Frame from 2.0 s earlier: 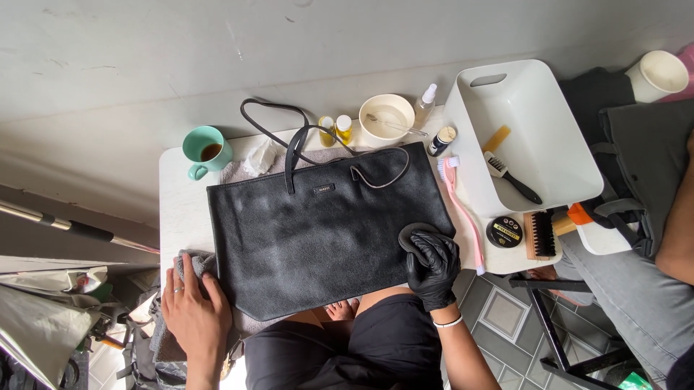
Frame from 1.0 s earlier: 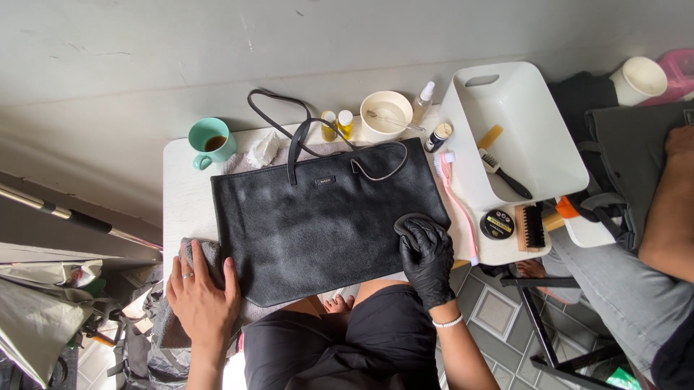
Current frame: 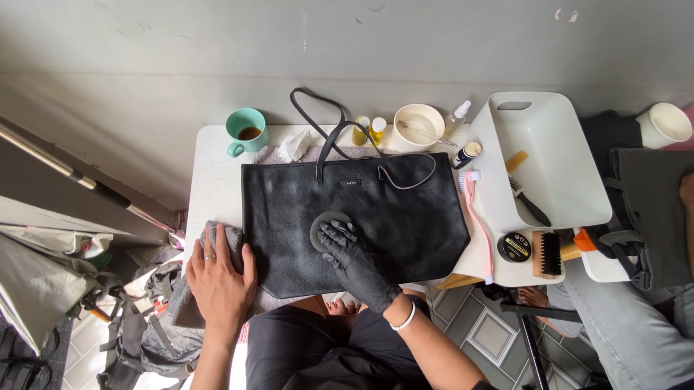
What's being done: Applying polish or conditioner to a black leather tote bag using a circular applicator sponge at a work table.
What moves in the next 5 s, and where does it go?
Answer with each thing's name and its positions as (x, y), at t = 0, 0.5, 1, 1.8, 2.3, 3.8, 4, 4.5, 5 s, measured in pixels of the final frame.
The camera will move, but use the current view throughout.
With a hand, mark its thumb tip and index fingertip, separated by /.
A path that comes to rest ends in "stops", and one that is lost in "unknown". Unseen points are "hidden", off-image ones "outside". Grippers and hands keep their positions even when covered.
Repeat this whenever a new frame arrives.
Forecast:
round dark grey applicator sponge: (332, 232) (273, 185) (273, 237) (430, 217) (279, 197) (421, 238) (420, 239) (417, 236) (352, 226)
right hand: (328, 258)/(318, 234) (267, 209)/(259, 183) (266, 261)/(252, 245) (419, 232)/(413, 212) (274, 219)/(261, 202) (414, 256)/(408, 235) (412, 256)/(407, 234) (409, 252)/(404, 232) (348, 251)/(337, 225)

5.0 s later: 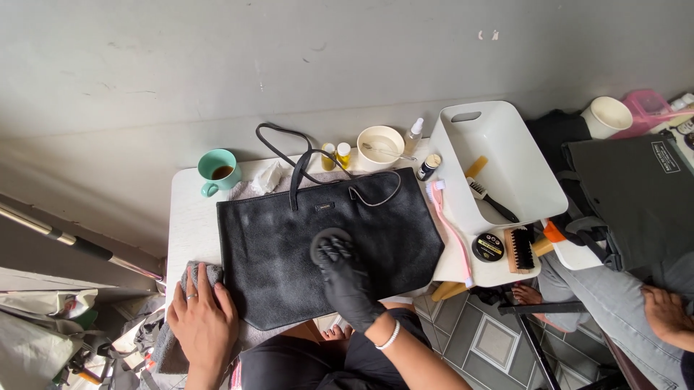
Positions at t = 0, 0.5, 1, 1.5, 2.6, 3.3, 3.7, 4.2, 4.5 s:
round dark grey applicator sponge: (332, 247) (326, 250) (307, 252) (270, 292) (250, 235) (331, 284) (332, 251) (248, 226) (249, 246)
right hand: (331, 272)/(317, 248) (323, 274)/(311, 251) (304, 278)/(287, 254) (272, 309)/(252, 295) (247, 254)/(229, 240) (337, 306)/(318, 288) (334, 277)/(316, 254) (236, 238)/(228, 230) (235, 265)/(225, 254)

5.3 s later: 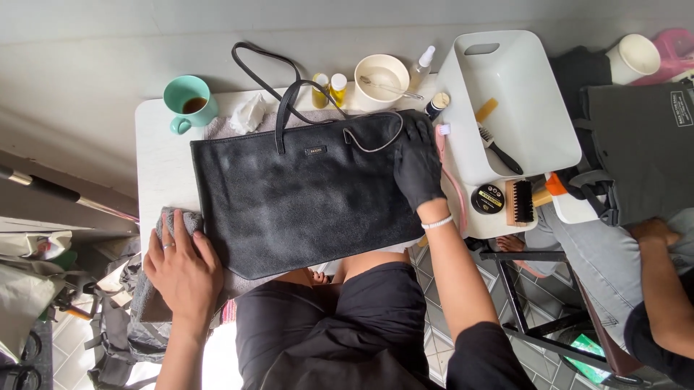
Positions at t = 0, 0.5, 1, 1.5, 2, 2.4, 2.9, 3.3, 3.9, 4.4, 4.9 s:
round dark grey applicator sponge: (414, 127) (346, 178) (226, 167) (255, 254) (402, 203) (333, 197) (219, 176) (226, 186) (303, 239) (412, 195) (306, 186)
right hand: (393, 149)/(393, 130) (335, 196)/(325, 179) (219, 189)/(204, 177) (271, 272)/(238, 262) (397, 220)/(388, 206) (337, 218)/(317, 202) (224, 195)/(210, 200) (209, 207)/(204, 196) (308, 258)/(283, 247) (408, 214)/(399, 190) (299, 206)/(282, 185)

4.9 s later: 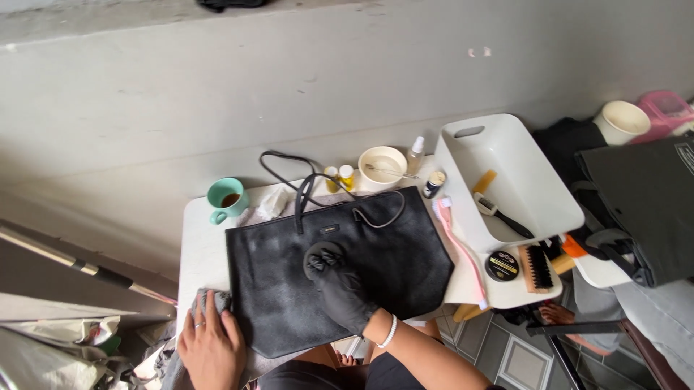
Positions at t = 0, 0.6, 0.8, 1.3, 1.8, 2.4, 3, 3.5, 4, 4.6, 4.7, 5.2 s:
round dark grey applicator sponge: (324, 261) (256, 275) (261, 308) (347, 314) (421, 282) (400, 205) (392, 268) (317, 278) (256, 239) (298, 319) (323, 316) (419, 265)
left hand: (228, 314)/(209, 290) (226, 315)/(205, 294) (227, 316)/(206, 295) (232, 314)/(212, 293) (234, 312)/(217, 290) (239, 315)/(213, 290) (238, 315)/(226, 283) stops
right hand: (319, 280)/(303, 261) (256, 294)/(239, 278) (273, 336)/(242, 320) (352, 334)/(339, 321) (423, 296)/(413, 283) (398, 228)/(385, 205) (385, 291)/(380, 263) (321, 308)/(301, 281) (253, 260)/(238, 242) (294, 350)/(279, 328) (319, 344)/(306, 323) (402, 286)/(406, 263)

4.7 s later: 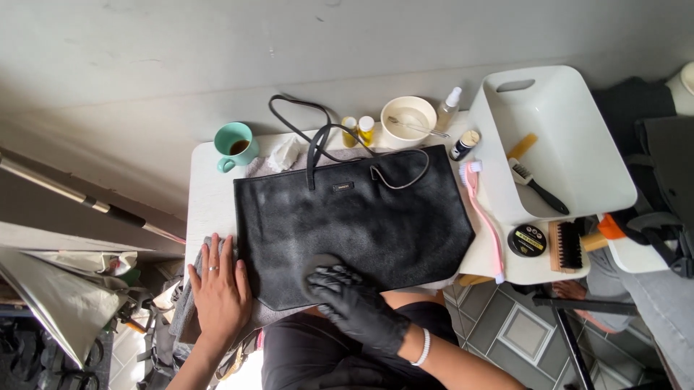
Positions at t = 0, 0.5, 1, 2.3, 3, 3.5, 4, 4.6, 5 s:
round dark grey applicator sponge: (324, 276) (431, 233) (274, 252) (299, 287) (399, 218) (263, 205) (280, 273) (417, 232) (418, 233)
left hand: (240, 264)/(231, 237) (241, 265)/(230, 237) (242, 264)/(227, 235) (238, 264)/(229, 236) (239, 265)/(228, 237) (237, 264)/(227, 239) (239, 264)/(229, 238) (277, 300)/(239, 244) (284, 314)/(251, 247)
right hand: (318, 304)/(306, 282) (410, 253)/(417, 229) (276, 272)/(255, 262) (293, 308)/(281, 280) (391, 233)/(384, 213) (246, 220)/(245, 197) (271, 291)/(263, 270) (401, 244)/(413, 217) (400, 244)/(413, 216)

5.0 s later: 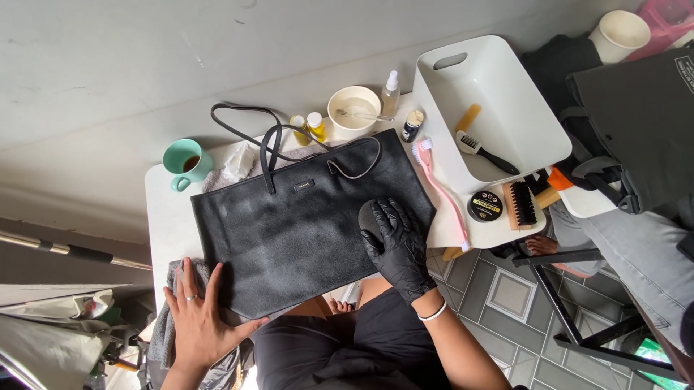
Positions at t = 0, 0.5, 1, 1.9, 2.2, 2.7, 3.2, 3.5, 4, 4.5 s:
round dark grey applicator sponge: (380, 219) (375, 226) (277, 215) (270, 297) (343, 246) (275, 211) (250, 280) (289, 253) (260, 202) (268, 233)
left hand: (262, 323)/(216, 262) (252, 318)/(214, 267) (253, 320)/(216, 272) (265, 320)/(202, 269) (264, 319)/(200, 265) (264, 318)/(205, 265) (267, 317)/(213, 269) (304, 314)/(280, 264) (283, 212)/(273, 190) (290, 237)/(281, 221)
right hand: (364, 232)/(372, 204) (361, 240)/(368, 212) (268, 235)/(267, 207) (268, 322)/(252, 298) (336, 270)/(328, 245) (262, 235)/(260, 215) (239, 297)/(230, 269) (279, 271)/(270, 240) (323, 242)/(322, 210) (323, 240)/(323, 208)

